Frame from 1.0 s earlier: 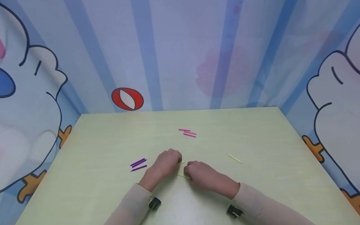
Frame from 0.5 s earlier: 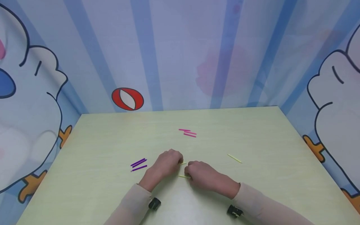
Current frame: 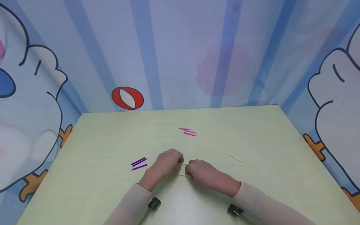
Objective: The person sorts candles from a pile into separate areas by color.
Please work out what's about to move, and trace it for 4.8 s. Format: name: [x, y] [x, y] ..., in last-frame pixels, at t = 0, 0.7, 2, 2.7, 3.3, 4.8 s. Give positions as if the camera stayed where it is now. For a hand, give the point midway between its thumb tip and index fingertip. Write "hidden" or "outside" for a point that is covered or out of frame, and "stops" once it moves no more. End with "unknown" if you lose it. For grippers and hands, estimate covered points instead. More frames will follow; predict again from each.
yellow candle: [186, 176] [192, 170] [208, 158] [219, 156] [228, 156] [235, 159]
right hand: [190, 171] [196, 166] [209, 157] [221, 156] [227, 155] [234, 158]

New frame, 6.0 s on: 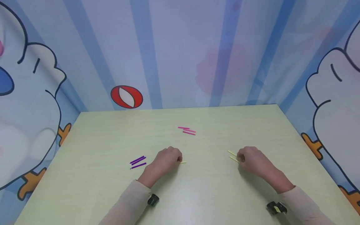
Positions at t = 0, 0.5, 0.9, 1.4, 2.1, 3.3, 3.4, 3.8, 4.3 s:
yellow candle: [182, 162] [182, 163] [182, 161] [183, 162] [184, 162] [189, 166] [189, 165] [190, 165] [190, 163]
right hand: [234, 158] [227, 151] [217, 151] [208, 150] [197, 153] [193, 162] [192, 162] [194, 161] [197, 159]

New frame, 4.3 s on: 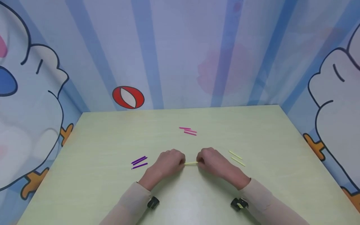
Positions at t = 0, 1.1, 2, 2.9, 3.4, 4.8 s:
yellow candle: [191, 163] [194, 165] [205, 165] [216, 164] [220, 163] [227, 164]
left hand: [183, 160] [186, 161] [195, 161] [206, 159] [209, 157] [216, 157]
right hand: [198, 159] [198, 161] [209, 162] [219, 161] [222, 161] [229, 161]

